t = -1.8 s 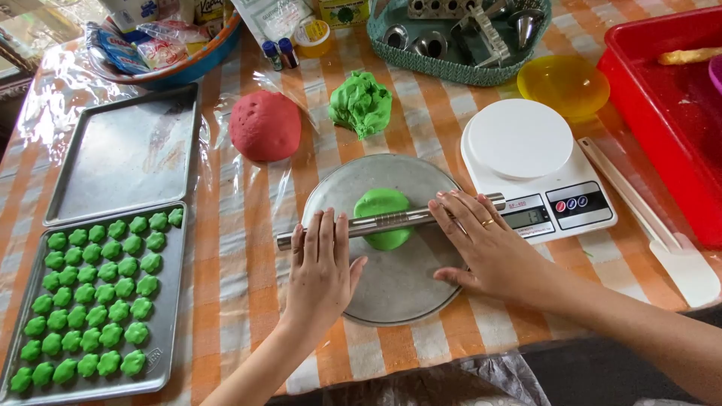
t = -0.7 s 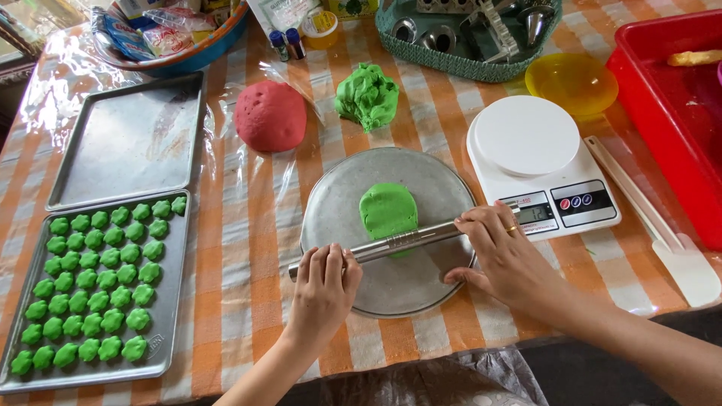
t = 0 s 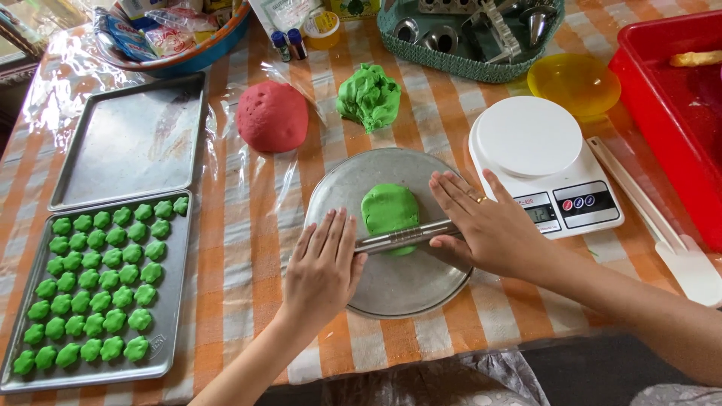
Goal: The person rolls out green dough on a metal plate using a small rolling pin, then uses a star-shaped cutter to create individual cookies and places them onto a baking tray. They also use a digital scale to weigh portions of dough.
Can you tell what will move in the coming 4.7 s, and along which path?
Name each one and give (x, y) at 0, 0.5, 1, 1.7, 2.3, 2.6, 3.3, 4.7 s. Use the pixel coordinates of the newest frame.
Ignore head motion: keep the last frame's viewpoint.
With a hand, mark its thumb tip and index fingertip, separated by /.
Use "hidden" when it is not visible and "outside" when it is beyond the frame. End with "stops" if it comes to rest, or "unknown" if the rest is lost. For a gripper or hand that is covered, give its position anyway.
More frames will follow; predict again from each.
steel rolling pin: (404, 237) (389, 198) (393, 201) (381, 185) (382, 184) (391, 211) (376, 150) (383, 184)
flattened green dough: (390, 218) (381, 192) (381, 199) (376, 188) (375, 185) (376, 193) (376, 191) (380, 214)
round metal plate: (391, 232) (386, 216) (382, 218) (379, 205) (378, 203) (377, 209) (380, 206) (382, 224)
left hand: (365, 252)/(353, 220) (354, 191)/(345, 170) (353, 192)/(344, 174) (329, 168)/(341, 136) (345, 157)/(331, 141) (366, 235)/(345, 197) (341, 178)/(332, 151) (370, 229)/(337, 181)
right hand: (432, 242)/(427, 186) (398, 186)/(402, 135) (413, 255)/(385, 243) (382, 164)/(393, 127) (394, 162)/(397, 125) (427, 216)/(411, 179) (404, 159)/(403, 133) (406, 202)/(409, 151)

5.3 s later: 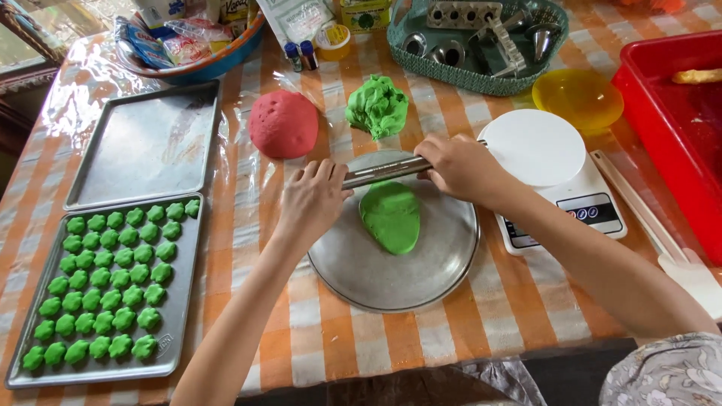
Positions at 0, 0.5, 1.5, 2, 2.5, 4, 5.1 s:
steel rolling pin: (390, 170) (400, 202) (404, 225) (391, 193) (401, 208) (397, 208) (387, 168)
flattened green dough: (390, 217) (394, 227) (393, 227) (389, 219) (390, 218) (388, 212) (384, 197)
round metal plate: (394, 230) (398, 240) (397, 239) (392, 233) (392, 231) (389, 225) (387, 212)
left hand: (347, 195)/(341, 175) (394, 256)/(352, 195) (370, 241)/(359, 220) (330, 167)/(333, 165) (372, 224)/(353, 196) (382, 219)/(350, 184) (344, 134)/(337, 125)
right hand: (431, 175)/(422, 158) (431, 271)/(423, 180) (445, 225)/(446, 213) (406, 166)/(412, 136) (420, 207)/(423, 170) (407, 209)/(412, 159) (396, 116)/(401, 90)

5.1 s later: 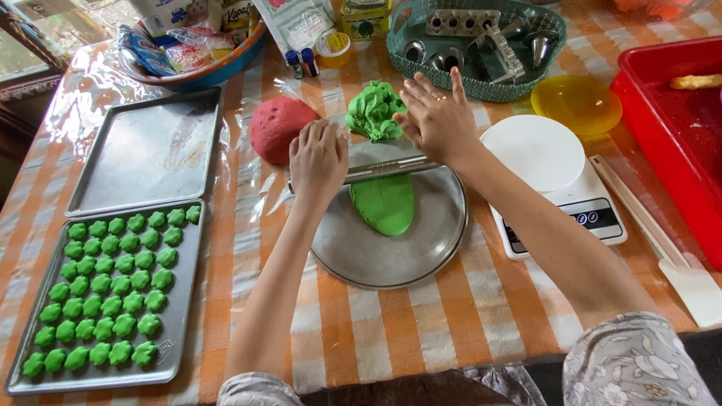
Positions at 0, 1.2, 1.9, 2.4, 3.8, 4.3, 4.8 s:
steel rolling pin: (386, 169) (395, 215) (390, 189) (384, 161) (383, 159) (385, 164) (391, 202)
left hand: (342, 135)/(336, 127) (369, 262)/(350, 219) (374, 185)/(341, 162) (341, 122)/(332, 100) (349, 132)/(340, 112) (354, 142)/(345, 129) (372, 235)/(349, 197)
right hand: (394, 117)/(399, 91) (432, 244)/(422, 204) (394, 185)/(404, 135) (389, 112)/(395, 75) (383, 114)/(398, 69) (389, 124)/(398, 102) (418, 223)/(416, 184)

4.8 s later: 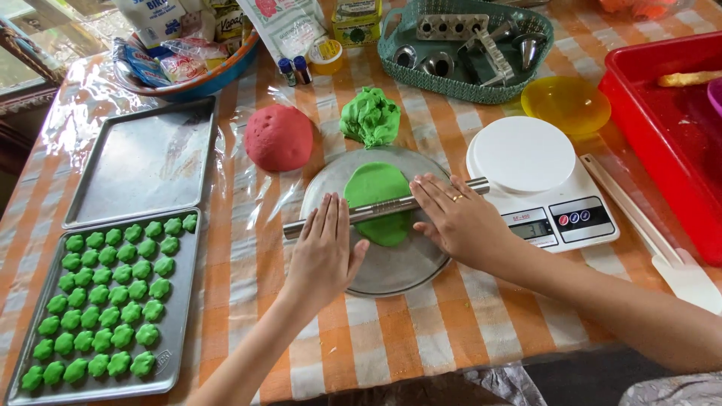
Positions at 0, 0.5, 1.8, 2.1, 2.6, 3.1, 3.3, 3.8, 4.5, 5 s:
steel rolling pin: (386, 208) (382, 182) (385, 201) (385, 208) (380, 162) (383, 200) (386, 210) (378, 163) (383, 192) (380, 186)
left hand: (367, 241)/(344, 204) (364, 177)/(340, 159) (361, 226)/(341, 192) (366, 245)/(343, 206) (344, 138)/(327, 113) (361, 241)/(338, 202) (363, 265)/(342, 223) (352, 141)/(339, 117) (357, 221)/(338, 185) (359, 192)/(338, 162)
right hand: (413, 228)/(410, 189) (385, 168)/(397, 130) (404, 228)/(401, 183) (409, 243)/(404, 194) (378, 123)/(394, 88) (409, 227)/(411, 181) (419, 252)/(416, 203) (378, 148)/(392, 103) (399, 220)/(401, 165) (392, 190)/(395, 143)

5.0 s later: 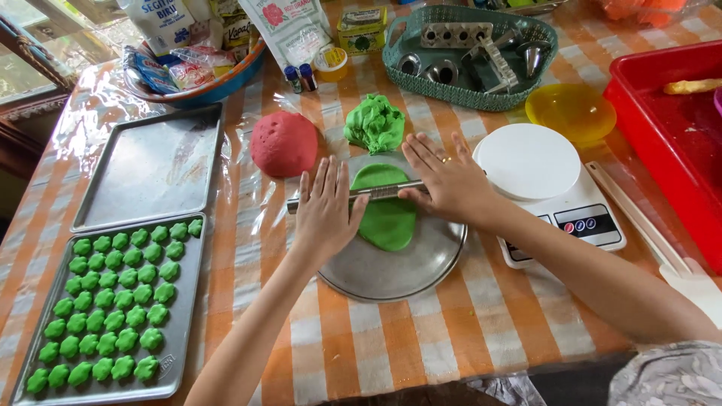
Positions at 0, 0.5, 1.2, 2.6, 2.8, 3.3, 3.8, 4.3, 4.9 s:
steel rolling pin: (387, 191) (384, 156) (387, 187) (388, 210) (389, 216) (391, 230) (390, 248) (392, 264) (426, 195)
flattened green dough: (382, 208) (383, 205) (385, 204) (387, 237) (388, 234) (386, 234) (381, 241) stops
round metal plate: (386, 226) (388, 225) (386, 223) (390, 257) (388, 255) (386, 254) (383, 261) stops
left hand: (367, 196)/(345, 166) (341, 120)/(330, 91) (365, 212)/(354, 180) (364, 228)/(355, 197) (366, 236)/(353, 211) (364, 236)/(352, 215) (357, 268)/(342, 240) (374, 285)/(348, 282) (356, 311)/(349, 282)
right hand: (400, 195)/(403, 147) (399, 107)/(409, 73) (416, 200)/(417, 171) (413, 220)/(416, 180) (416, 226)/(420, 192) (414, 243)/(418, 199) (419, 273)/(421, 232) (441, 268)/(426, 240) (505, 220)/(499, 196)

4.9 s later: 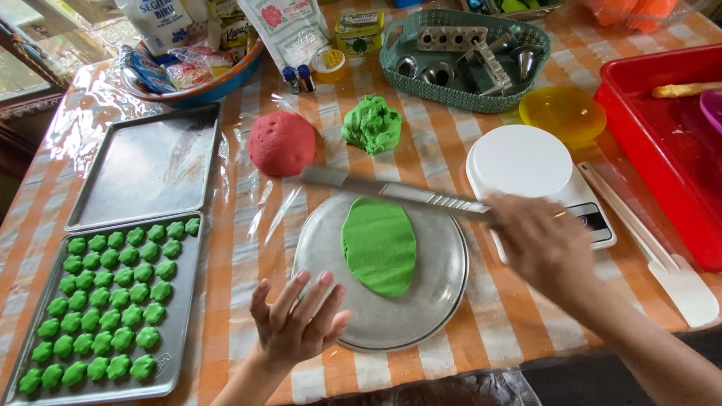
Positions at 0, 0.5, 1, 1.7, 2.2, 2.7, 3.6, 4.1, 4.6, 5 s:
steel rolling pin: (420, 197) hidden hidden (660, 138) (660, 138) hidden hidden hidden hidden hidden
metal cookie cutter with black handle: (483, 70) (483, 70) (483, 70) (467, 62) (442, 121) (370, 241) (370, 242) (374, 242) (378, 247) (382, 249)
left hand: (351, 313)/(344, 284) (341, 280)/(340, 261) (340, 281)/(342, 270) (334, 285)/(337, 278) (330, 284)/(335, 280) (331, 283)/(336, 279) (345, 273)/(354, 253) (394, 178)/(402, 176) (375, 195)/(403, 189) (374, 201)/(398, 181)

